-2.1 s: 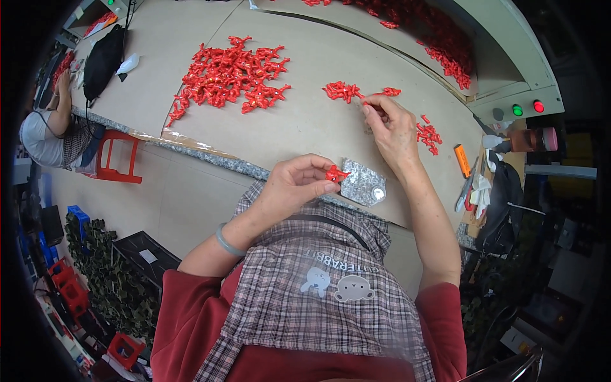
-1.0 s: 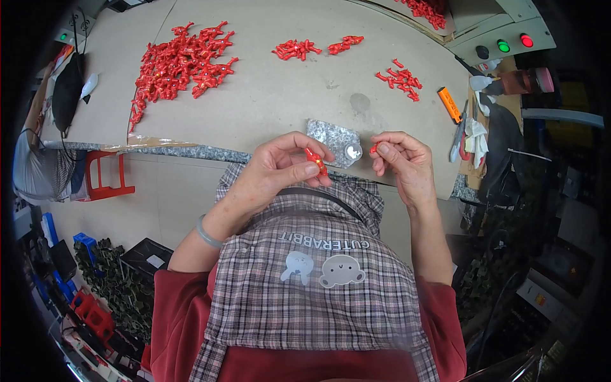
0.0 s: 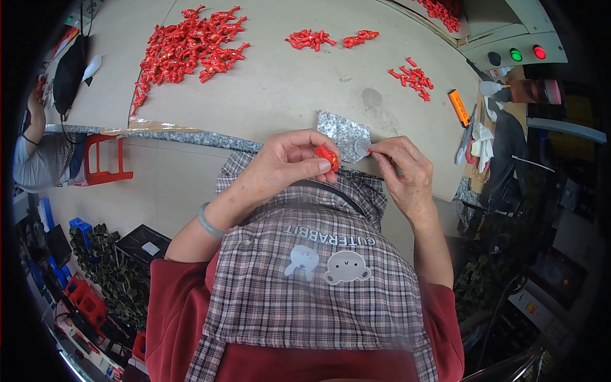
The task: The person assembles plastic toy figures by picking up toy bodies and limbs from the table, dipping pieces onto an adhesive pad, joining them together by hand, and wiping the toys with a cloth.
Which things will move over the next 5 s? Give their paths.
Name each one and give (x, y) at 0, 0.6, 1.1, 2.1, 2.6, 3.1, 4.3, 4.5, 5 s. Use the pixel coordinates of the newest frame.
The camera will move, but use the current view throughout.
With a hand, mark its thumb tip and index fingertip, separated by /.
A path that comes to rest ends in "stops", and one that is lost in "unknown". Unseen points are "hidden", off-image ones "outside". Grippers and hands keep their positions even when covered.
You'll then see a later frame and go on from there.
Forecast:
red toy figure body: (327, 159) (329, 158) (330, 156) (342, 159) (344, 164) stops
small red toy limb: (371, 150) (372, 150) (374, 152) (359, 170) (355, 171) stops
left hand: (327, 163)/(336, 154) (329, 165)/(337, 156) (332, 162)/(342, 153) (339, 167)/(348, 156) (339, 172)/(349, 158) stops
right hand: (379, 155)/(377, 147) (377, 153)/(378, 147) (382, 155)/(381, 147) (361, 174)/(365, 166) (354, 174)/(359, 166) (351, 179)/(361, 173) (349, 173)/(358, 169) stops

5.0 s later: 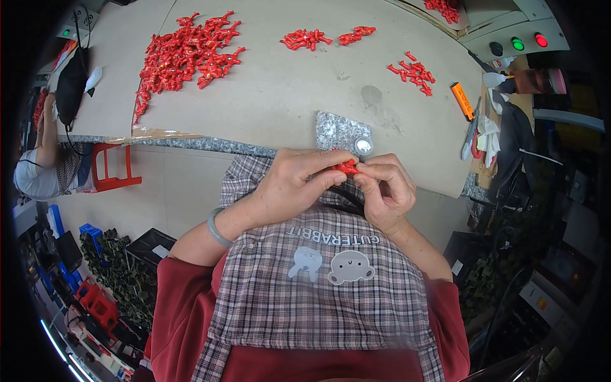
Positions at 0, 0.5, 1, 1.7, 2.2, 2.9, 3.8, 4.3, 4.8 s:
red toy figure body: (346, 168) (344, 170) (344, 180) (344, 183) (341, 170) (342, 168) (331, 150) (327, 139) (341, 163)
small red toy limb: (355, 171) (353, 174) (354, 186) (353, 189) (352, 175) (351, 172) (346, 155) (339, 149) hidden
left hand: (342, 175)/(352, 157) (341, 178)/(348, 159) (341, 188)/(351, 171) (341, 192)/(351, 175) (339, 180)/(346, 163) (340, 177)/(348, 162) (337, 164)/(337, 137) (318, 135)/(348, 135) (337, 165)/(350, 155)
right hand: (351, 172)/(359, 167) (349, 177)/(359, 170) (346, 194)/(359, 182) (343, 198)/(357, 186) (348, 178)/(358, 170) (347, 173)/(356, 167) (348, 170)/(359, 140) (373, 156)/(377, 135) (357, 159)/(353, 136)

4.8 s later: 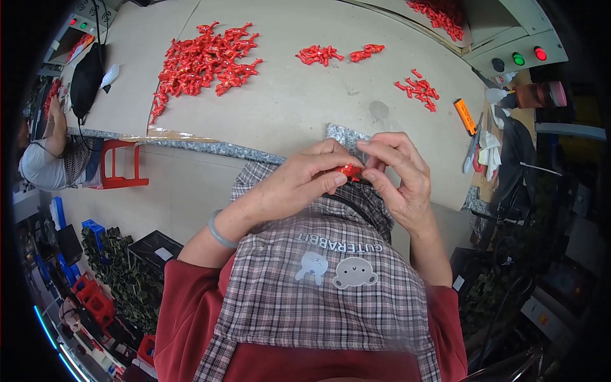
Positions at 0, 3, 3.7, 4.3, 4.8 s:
red toy figure body: (349, 172) (349, 177) (349, 177) (345, 162) (330, 142)
small red toy limb: hidden (357, 183) (358, 183) (353, 167) (339, 144)
right hand: (364, 169)/(362, 146) (356, 173)/(357, 168) (356, 173)/(358, 168) (368, 166)/(372, 132) (378, 159)/(378, 138)

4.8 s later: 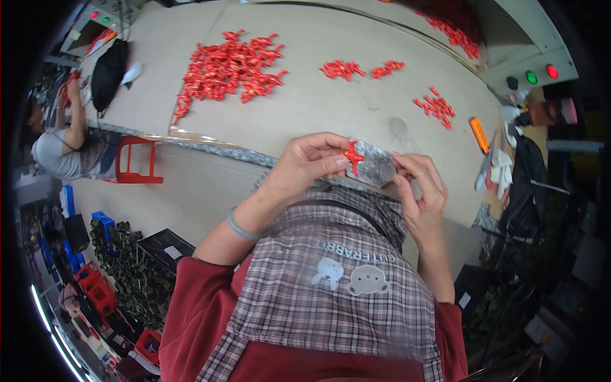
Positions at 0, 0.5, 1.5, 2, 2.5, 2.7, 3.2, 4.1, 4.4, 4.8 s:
red toy figure body: (352, 157) (306, 108) (237, 39) hidden hidden hidden hidden hidden hidden hidden
small red toy limb: (360, 159) (315, 108) hidden hidden hidden hidden hidden hidden hidden hidden
red toy figure body: (381, 72) (381, 72) (381, 72) (381, 72) (386, 78) (381, 82) (363, 114) (381, 150) (375, 151) (368, 153)
small red toy limb: hidden hidden hidden hidden hidden hidden hidden (403, 149) (402, 151) (406, 162)
left hand: (346, 161)/(352, 148) (303, 117)/(305, 100) (236, 34)/(237, 30) (352, 62)/(356, 54) (378, 80)/(384, 71) (373, 87)/(381, 76) (364, 125)/(367, 112) (390, 163)/(386, 154) (391, 166)/(381, 155) (394, 177)/(382, 167)
right hand: (396, 175)/(397, 156) (408, 171)/(406, 157) (419, 173)/(419, 160) (427, 170)/(428, 160) (444, 146)/(444, 138) (433, 119)/(433, 109) (427, 108)/(425, 105) (405, 151)/(406, 146) (406, 156)/(404, 147) (409, 165)/(408, 159)

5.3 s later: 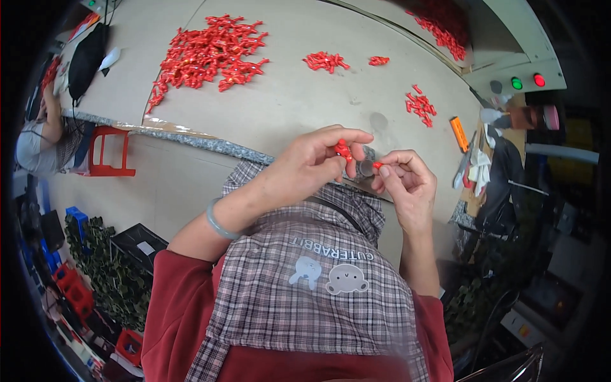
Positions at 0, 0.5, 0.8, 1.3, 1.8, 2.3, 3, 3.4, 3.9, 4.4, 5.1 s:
red toy figure body: (343, 150) (358, 159) (355, 161) (351, 163) (352, 162) (354, 162) (355, 167) (357, 167) (360, 171) (360, 174) (355, 188)
small red toy limb: (377, 165) (393, 170) (382, 173) (378, 172) (378, 171) (380, 171) (386, 171) (379, 171) (369, 176) (366, 180) (363, 195)
left hand: (351, 165)/(370, 138) (359, 165)/(370, 150) (354, 161)/(365, 157) (350, 164)/(361, 157) (351, 165)/(362, 157) (351, 166)/(363, 154) (353, 169)/(365, 158) (354, 170)/(363, 160) (356, 177)/(363, 164) (357, 180)/(362, 167) (351, 189)/(361, 175)
right hand: (382, 167)/(383, 159) (396, 172)/(395, 166) (387, 175)/(386, 169) (385, 175)/(384, 169) (385, 173)/(385, 166) (386, 175)/(386, 168) (389, 176)/(385, 166) (384, 178)/(384, 165) (372, 180)/(375, 170) (367, 181)/(372, 173) (358, 196)/(371, 187)

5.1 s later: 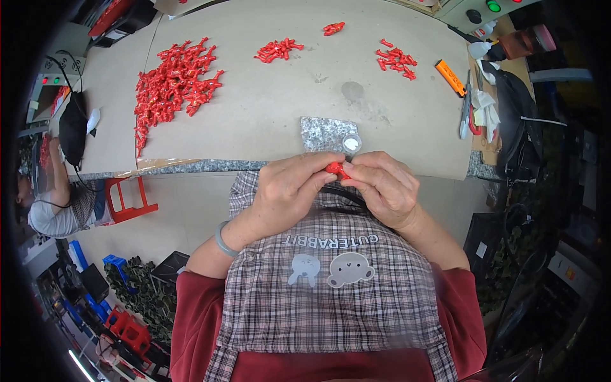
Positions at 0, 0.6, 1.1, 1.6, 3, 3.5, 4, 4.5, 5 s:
red toy figure body: (335, 170) (335, 173) (334, 172) (333, 172) (280, 132) (288, 138) (294, 142) (310, 152) (313, 151)
small red toy limb: (345, 176) (344, 180) (344, 179) (344, 178) (292, 127) (297, 132) (300, 137) hidden hidden
small red toy limb: hidden hidden hidden hidden (299, 45) (322, 65) (354, 95) (376, 129) (370, 141)
left hand: (332, 172)/(337, 155) (332, 177)/(336, 158) (331, 176)/(337, 158) (331, 176)/(336, 159) (281, 143)/(281, 119) (290, 149)/(290, 128) (299, 153)/(308, 125) (309, 158)/(320, 140) (312, 158)/(320, 144)

